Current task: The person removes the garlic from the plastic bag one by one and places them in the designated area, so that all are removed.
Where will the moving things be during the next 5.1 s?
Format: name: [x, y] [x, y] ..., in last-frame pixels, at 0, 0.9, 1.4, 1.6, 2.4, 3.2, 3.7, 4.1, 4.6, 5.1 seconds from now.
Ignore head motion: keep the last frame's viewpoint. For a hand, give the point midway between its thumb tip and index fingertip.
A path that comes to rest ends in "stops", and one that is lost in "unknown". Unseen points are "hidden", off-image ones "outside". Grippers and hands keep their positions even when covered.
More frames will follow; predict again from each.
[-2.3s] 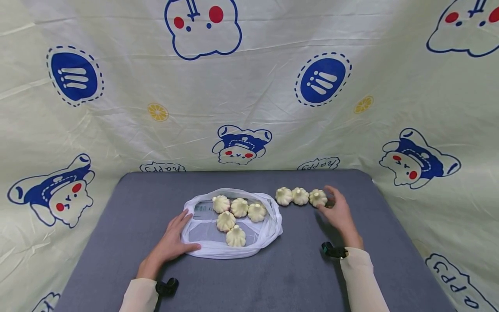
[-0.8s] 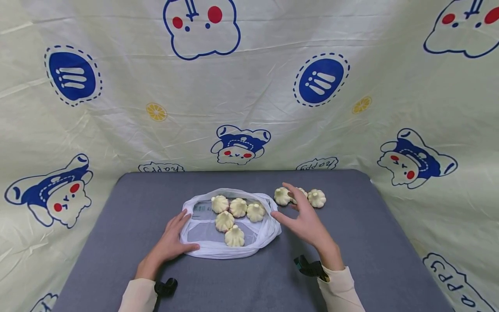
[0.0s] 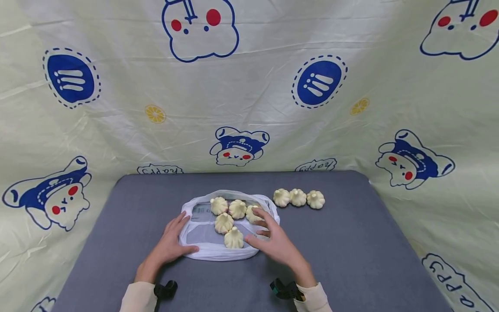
white garlic bulb: [234, 238] [234, 238] [233, 238] [233, 238] [235, 239] [243, 228] [252, 219] [272, 209] [295, 200] [314, 199]
right hand: [258, 220] [250, 229] [245, 233] [244, 235] [245, 236] [254, 225] [265, 219] [285, 210] [308, 201] [326, 197]

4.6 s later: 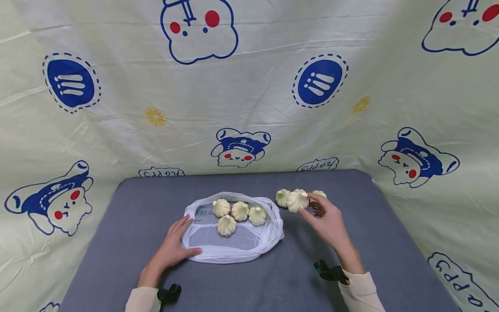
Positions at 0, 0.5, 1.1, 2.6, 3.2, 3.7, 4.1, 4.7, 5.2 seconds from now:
white garlic bulb: [297, 201] [317, 199] [333, 194] [337, 199] stops
right hand: [310, 201] [329, 198] [345, 193] [348, 197] [346, 197] [346, 198] [347, 198] [344, 202] [327, 202]

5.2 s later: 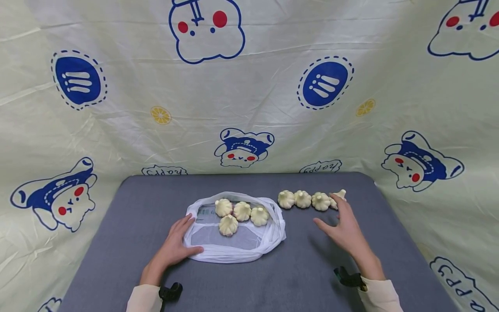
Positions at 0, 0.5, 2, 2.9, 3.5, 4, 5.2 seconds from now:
white garlic bulb: [228, 225] [228, 225] [228, 225] [228, 225] [225, 229] [223, 232] [222, 235]
right hand: [330, 204] [312, 205] [265, 211] [237, 220] [233, 225] [235, 227] [235, 231]

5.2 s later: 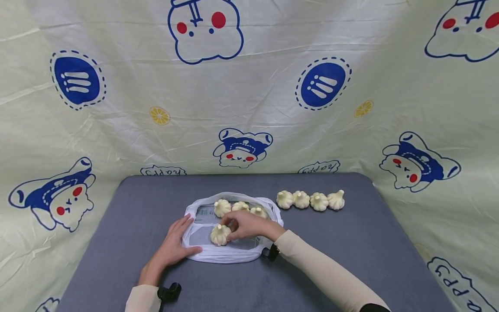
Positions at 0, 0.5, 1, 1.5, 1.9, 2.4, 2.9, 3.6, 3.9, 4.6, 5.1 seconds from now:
white garlic bulb: [221, 235] [221, 231] [228, 222] [242, 213] [261, 207] [280, 206] [291, 209] [289, 215] stops
right hand: [233, 231] [235, 227] [241, 220] [257, 213] [274, 207] [294, 207] [303, 210] [302, 214] stops

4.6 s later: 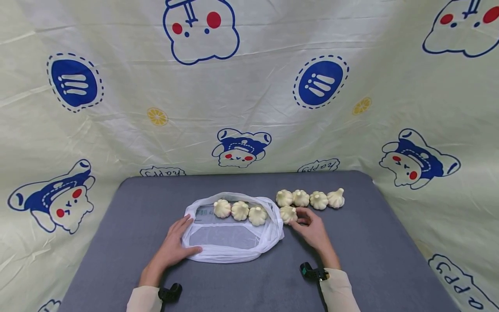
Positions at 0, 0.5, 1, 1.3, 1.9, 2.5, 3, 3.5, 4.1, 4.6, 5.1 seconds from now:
white garlic bulb: [222, 208] [222, 208] [222, 208] [222, 208] [222, 208] [222, 208] [222, 208] [222, 208] [219, 212] [215, 214] [213, 216]
right hand: [300, 214] [299, 214] [299, 215] [299, 214] [300, 212] [285, 205] [249, 206] [229, 205] [223, 209] [224, 212] [225, 214]

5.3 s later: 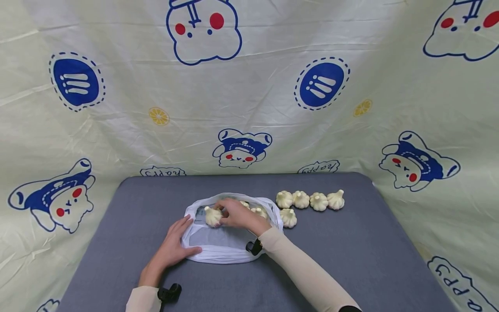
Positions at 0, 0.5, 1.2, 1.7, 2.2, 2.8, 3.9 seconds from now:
white garlic bulb: [214, 218] [214, 216] [220, 211] [238, 208] [269, 206] [296, 205] [306, 215]
right hand: [226, 214] [226, 214] [234, 211] [253, 209] [283, 208] [310, 208] [320, 216]

